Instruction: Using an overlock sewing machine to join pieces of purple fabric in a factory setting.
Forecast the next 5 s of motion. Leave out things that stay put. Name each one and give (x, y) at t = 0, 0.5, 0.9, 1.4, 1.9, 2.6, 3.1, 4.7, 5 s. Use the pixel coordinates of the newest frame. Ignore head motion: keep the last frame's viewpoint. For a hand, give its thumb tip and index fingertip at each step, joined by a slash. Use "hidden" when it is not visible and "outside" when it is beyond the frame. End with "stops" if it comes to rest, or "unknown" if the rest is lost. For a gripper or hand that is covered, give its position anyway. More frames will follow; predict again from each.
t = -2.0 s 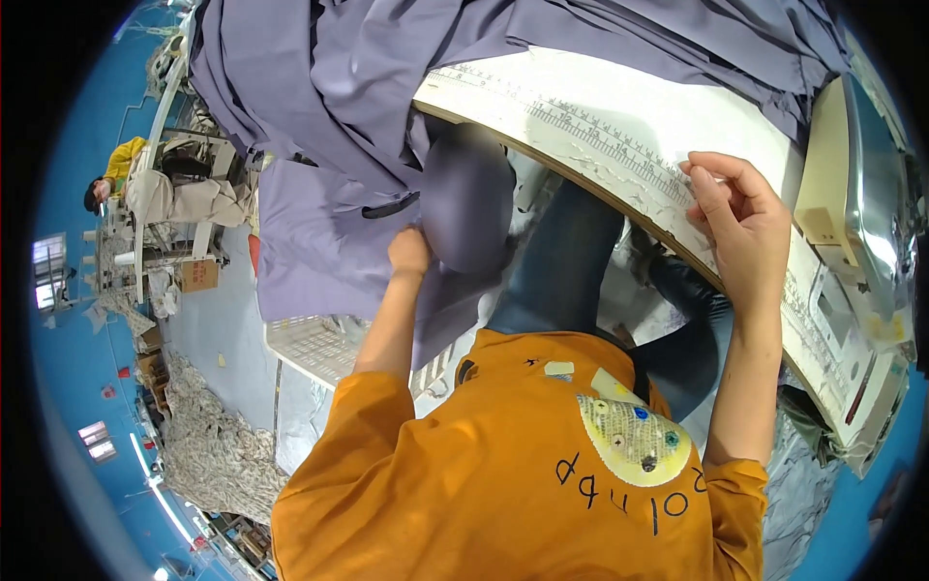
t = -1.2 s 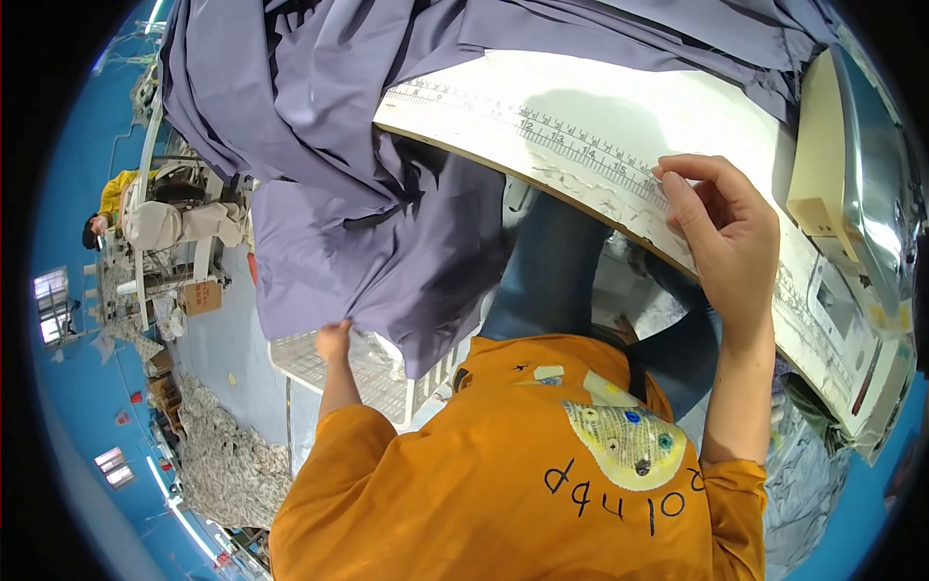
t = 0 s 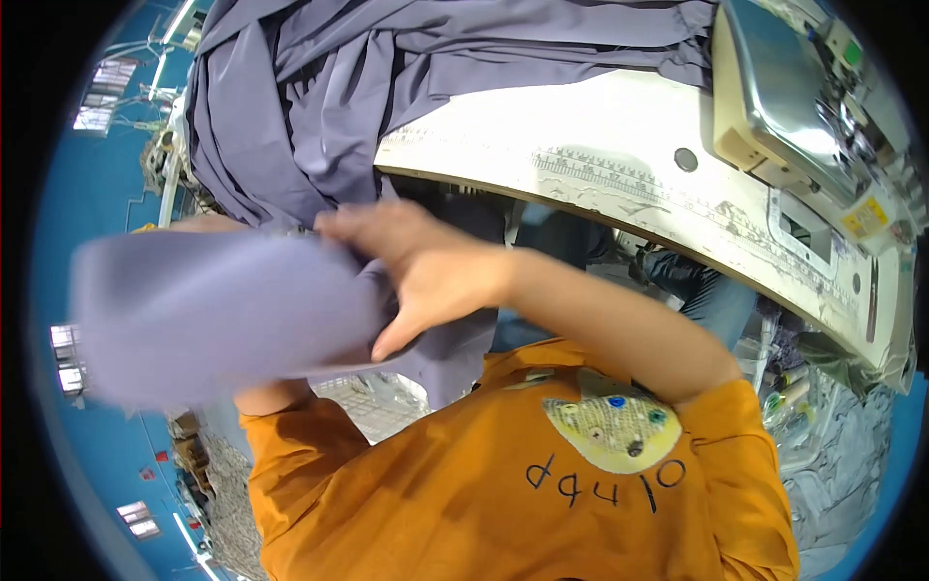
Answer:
purple fabric garment piece: (254, 312) (439, 168) (595, 246) (665, 300) (749, 227) (744, 212) (731, 194) (764, 64) (707, 156)
right hand: (402, 336)/(351, 223) (660, 299)/(661, 287) (701, 342)/(707, 335) (799, 297)/(811, 244) (827, 224)/(819, 222) (811, 234)/(798, 221) (814, 210)/(794, 235) stops

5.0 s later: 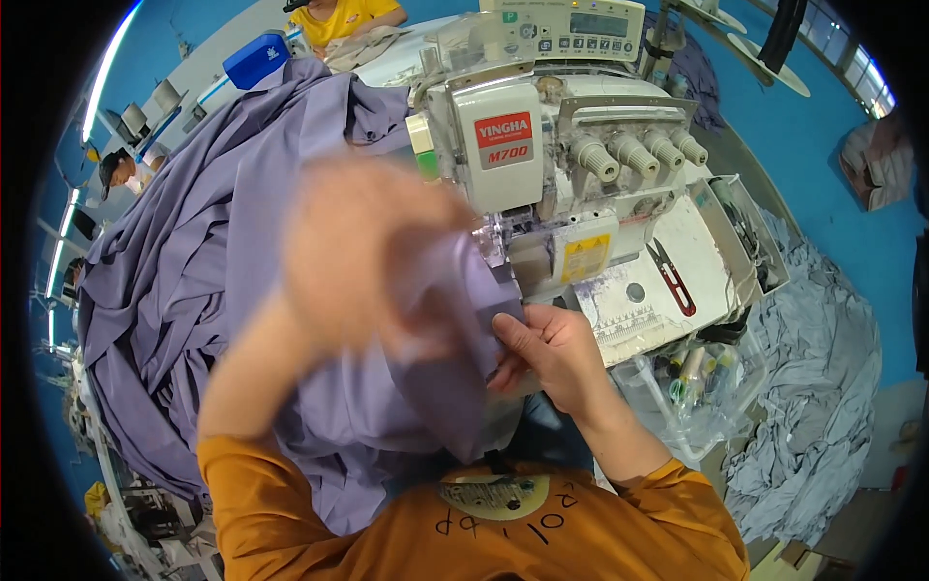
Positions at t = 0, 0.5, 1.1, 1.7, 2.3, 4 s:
purple fabric garment piece: (370, 378) (333, 290) (327, 266) (356, 330) (347, 340) hidden
left hand: (440, 288)/(448, 217) (447, 362)/(474, 336) (440, 344)/(461, 310) (404, 207)/(412, 193) (263, 208)/(228, 188) unknown
right hand: (499, 321)/(491, 344) (492, 317)/(482, 342) (504, 335)/(493, 301) (438, 262)/(423, 223) (444, 382)/(443, 344) (271, 339)/(270, 307)

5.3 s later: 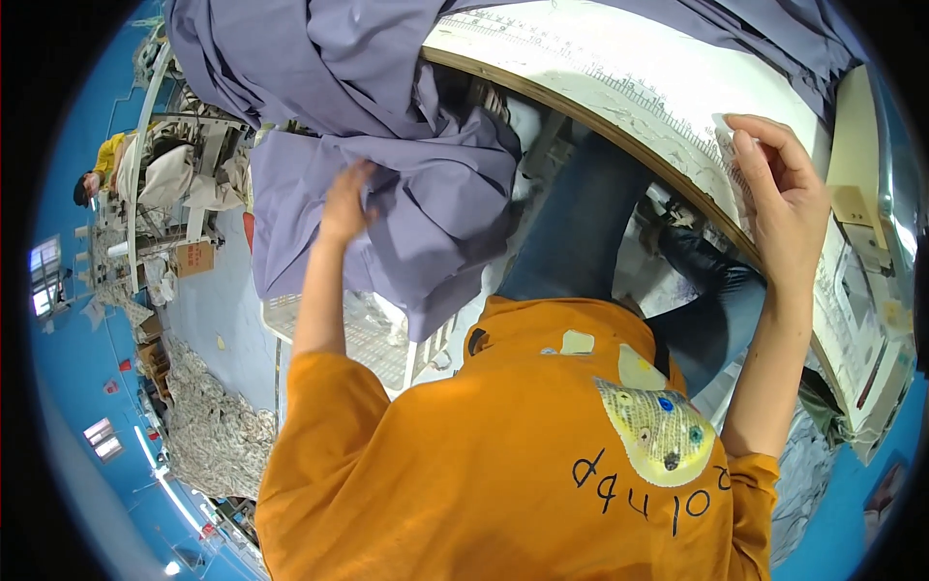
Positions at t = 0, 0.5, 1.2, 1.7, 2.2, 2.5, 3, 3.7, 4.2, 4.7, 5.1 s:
purple fabric garment piece: (421, 211) (410, 216) hidden (767, 232) (768, 342) (692, 308) (809, 385) (866, 273) (853, 281) (861, 278) (866, 282)
left hand: (369, 203)/(369, 166) (393, 266)/(397, 256) (319, 66)/(290, 71) unknown
right hand: (741, 137)/(734, 124) (744, 136)/(738, 123) (475, 231)/(511, 146) (808, 338)/(799, 339) (755, 359)/(826, 366) (848, 327)/(890, 319) (885, 415)/(891, 406) (900, 289)/(889, 271) (873, 294)/(863, 281) (853, 312)/(854, 295) (867, 310)/(856, 292)

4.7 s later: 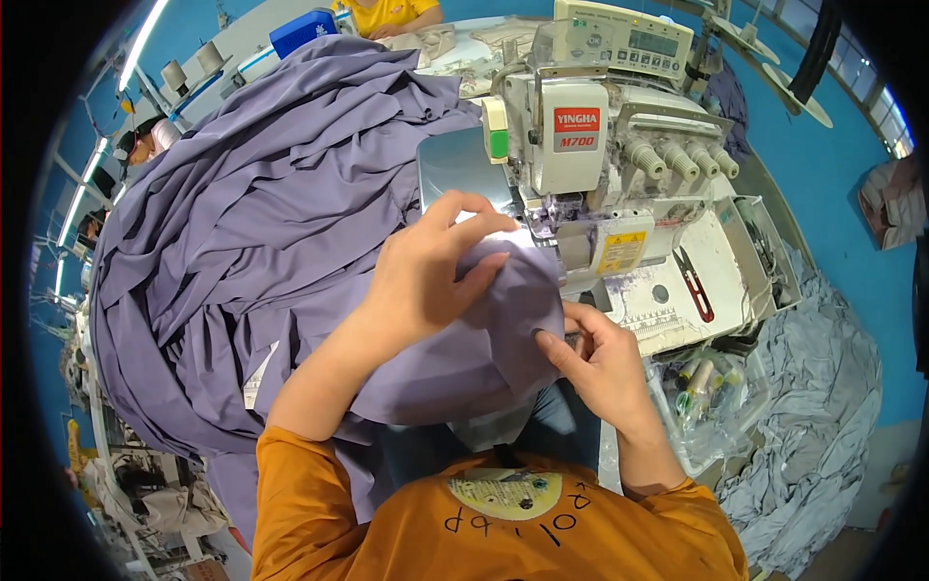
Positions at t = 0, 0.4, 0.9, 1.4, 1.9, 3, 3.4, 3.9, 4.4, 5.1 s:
purple fabric garment piece: (457, 360) (457, 362) (461, 357) (449, 325) (442, 301) (393, 246) (403, 252) (384, 243) (374, 233) (371, 259)
left hand: (503, 264)/(506, 236) (496, 269)/(512, 249) (463, 302)/(452, 231) (381, 354)/(374, 343) (366, 240)/(354, 241) (319, 16)/(296, 26) (382, 75)/(348, 20) (520, 329)/(545, 283) (493, 303)/(520, 278) (507, 311)/(523, 286)
right hand: (542, 340)/(551, 316) (541, 329)/(538, 321) (534, 312)/(536, 331) (535, 300)/(526, 321) (538, 298)/(530, 322) (540, 296)/(523, 316) (542, 293)/(526, 318) (540, 306)/(532, 303) (553, 305)/(552, 265) (565, 303)/(564, 267)

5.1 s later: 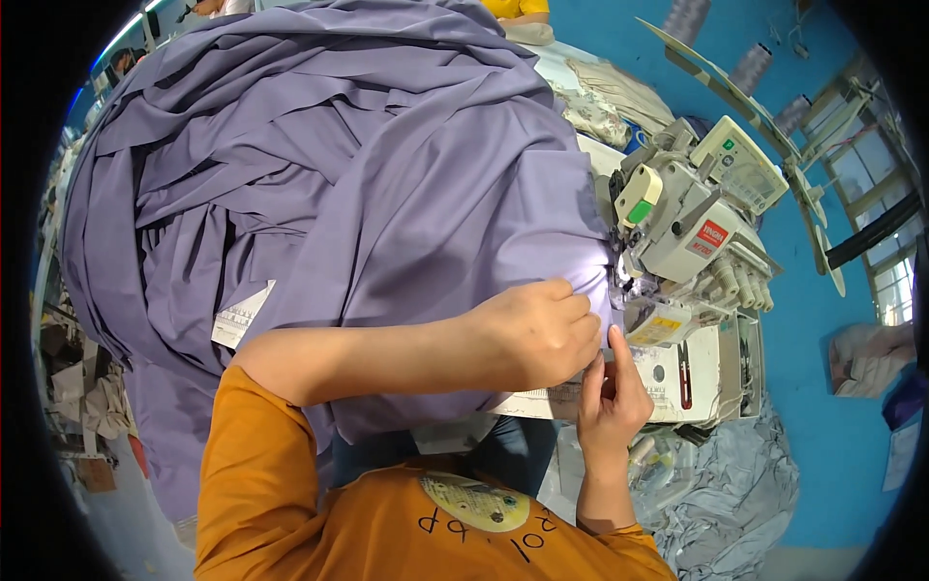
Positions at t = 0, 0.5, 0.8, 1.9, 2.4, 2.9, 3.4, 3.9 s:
purple fabric garment piece: (436, 240) (465, 220) (484, 215) (448, 278) (460, 299) (464, 285) (473, 317) (433, 361)
left hand: (559, 349)/(584, 333) (557, 346)/(585, 328) (554, 321)/(585, 306) (499, 468)/(540, 451) (463, 169)/(459, 101) (431, 178)/(452, 122) (445, 329)/(494, 269) (400, 447)/(376, 419)
right hand: (598, 357)/(616, 328) (597, 356)/(615, 326) (593, 355)/(610, 329) (548, 398)/(537, 382) (546, 398)/(533, 387) (549, 399)/(535, 388) (525, 380)/(519, 358) (466, 368)/(468, 342)

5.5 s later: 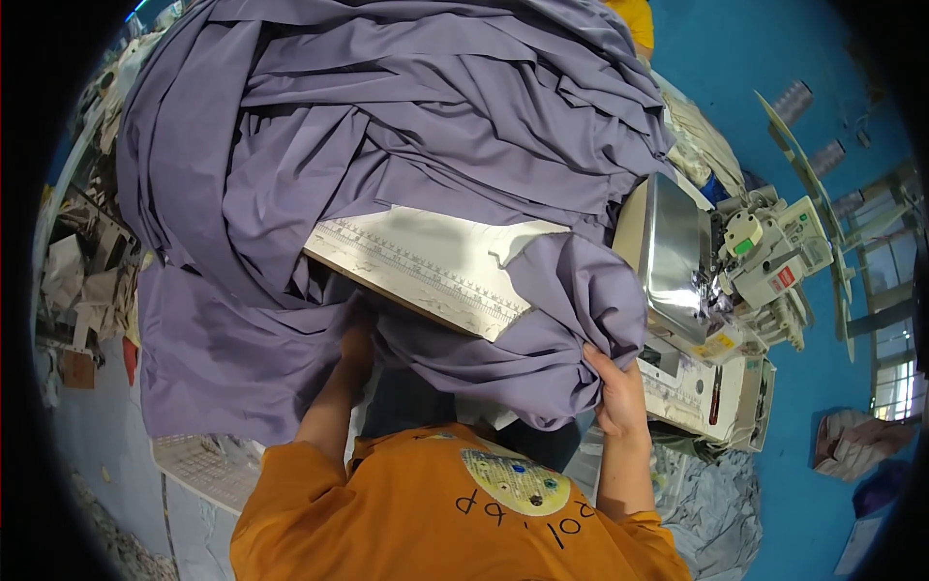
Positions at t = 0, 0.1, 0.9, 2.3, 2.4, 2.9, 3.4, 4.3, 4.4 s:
purple fabric garment piece: (523, 349) (523, 351) outside hidden hidden hidden hidden hidden hidden
purple fabric garment piece: (225, 363) (225, 363) (225, 363) (286, 367) (287, 364) (293, 361) (290, 374) (293, 376) (297, 367)
right hand: (588, 348)/(590, 322) (589, 348)/(590, 322) (740, 46)/(719, 35) (536, 298)/(534, 290) (535, 298)/(533, 289) (535, 300)/(531, 290) (534, 300)/(530, 293) (530, 299)/(526, 289) (521, 295)/(522, 279)

